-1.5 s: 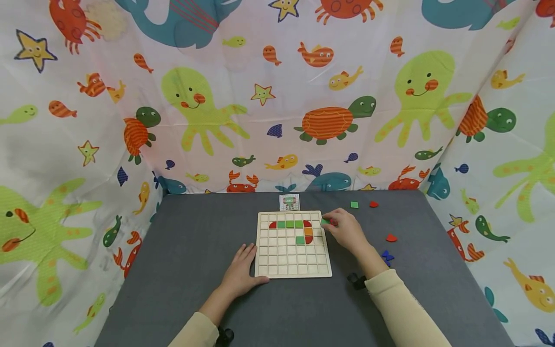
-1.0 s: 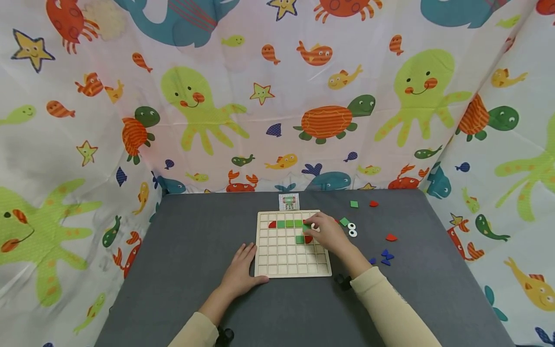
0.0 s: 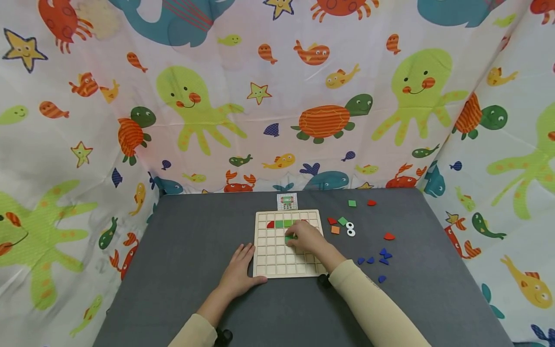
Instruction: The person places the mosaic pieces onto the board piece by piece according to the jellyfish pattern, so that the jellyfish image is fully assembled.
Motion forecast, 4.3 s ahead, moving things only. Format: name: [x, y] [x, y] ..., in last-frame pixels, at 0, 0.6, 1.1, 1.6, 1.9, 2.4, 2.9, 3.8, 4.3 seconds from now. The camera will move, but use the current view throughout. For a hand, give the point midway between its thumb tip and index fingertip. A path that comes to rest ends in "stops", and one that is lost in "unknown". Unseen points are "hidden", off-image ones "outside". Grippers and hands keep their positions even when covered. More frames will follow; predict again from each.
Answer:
green square tile: [352, 203] [352, 203] [352, 203] [352, 203] [352, 203] [352, 202] [352, 203] [344, 204] [324, 210]
right hand: [288, 238] [287, 240] [294, 226] [321, 206] [339, 197] [353, 198] [351, 202] [344, 204] [326, 210]

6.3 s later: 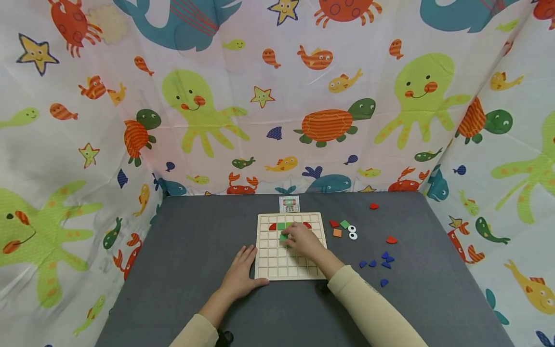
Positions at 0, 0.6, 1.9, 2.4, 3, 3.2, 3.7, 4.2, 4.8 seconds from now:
red quarter-circle tile: [374, 206] [374, 206] [374, 206] [373, 207] [372, 209] [372, 210] [352, 220] [329, 225] [305, 234]
right hand: [284, 237] [282, 242] [333, 203] [366, 202] [369, 210] [368, 213] [350, 211] [326, 217] [305, 229]

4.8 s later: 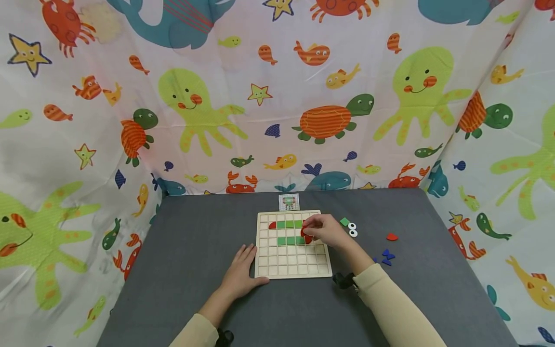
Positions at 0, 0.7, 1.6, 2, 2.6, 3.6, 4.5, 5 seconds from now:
red quarter-circle tile: [304, 232] [297, 231] [277, 238] [273, 241] stops
right hand: [305, 227] [294, 228] [279, 234] [275, 236] [274, 238] [288, 225] [333, 213] [340, 220]

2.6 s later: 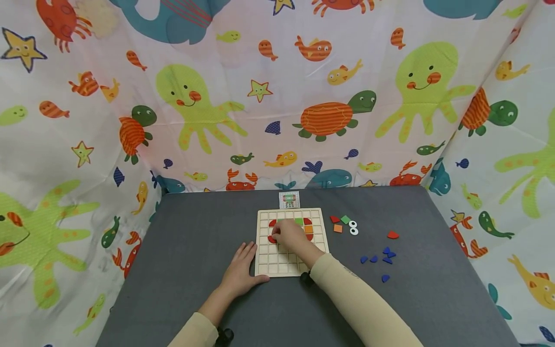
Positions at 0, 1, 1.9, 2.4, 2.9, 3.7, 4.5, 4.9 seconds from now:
orange square tile: [337, 228] [337, 228] [337, 228] [337, 228] [338, 228] [329, 219] [304, 217] [290, 222]
right hand: [274, 236] [289, 223] [333, 212] [340, 218] [338, 226] [329, 219] [304, 217] [291, 222]

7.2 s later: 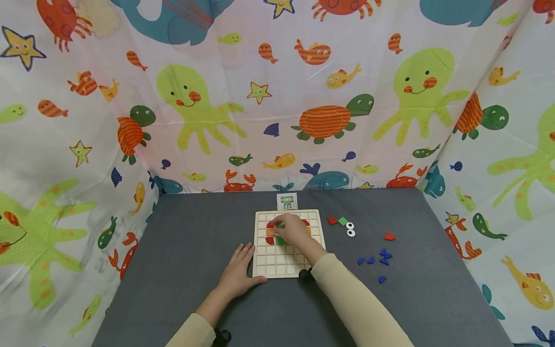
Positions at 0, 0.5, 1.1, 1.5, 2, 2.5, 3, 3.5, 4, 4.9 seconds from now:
round white eye piece: [351, 233] [351, 233] [351, 233] [351, 233] [350, 233] [347, 233] [334, 226] [316, 224] [299, 224] [280, 231]
right hand: [275, 226] [295, 224] [330, 223] [348, 228] [350, 233] [347, 232] [334, 226] [315, 224] [299, 224] [280, 230]

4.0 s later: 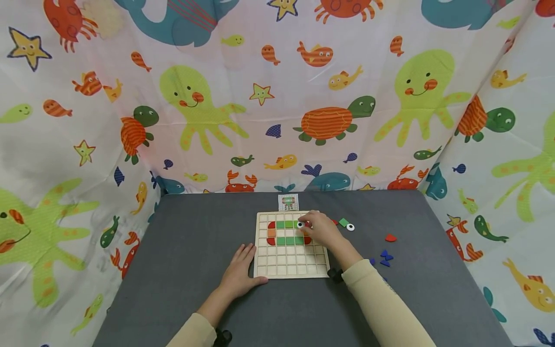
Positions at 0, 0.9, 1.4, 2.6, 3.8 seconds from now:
round white eye piece: [300, 225] [281, 232] stops
right hand: [300, 224] [281, 231] [280, 231] [305, 222] [351, 225]

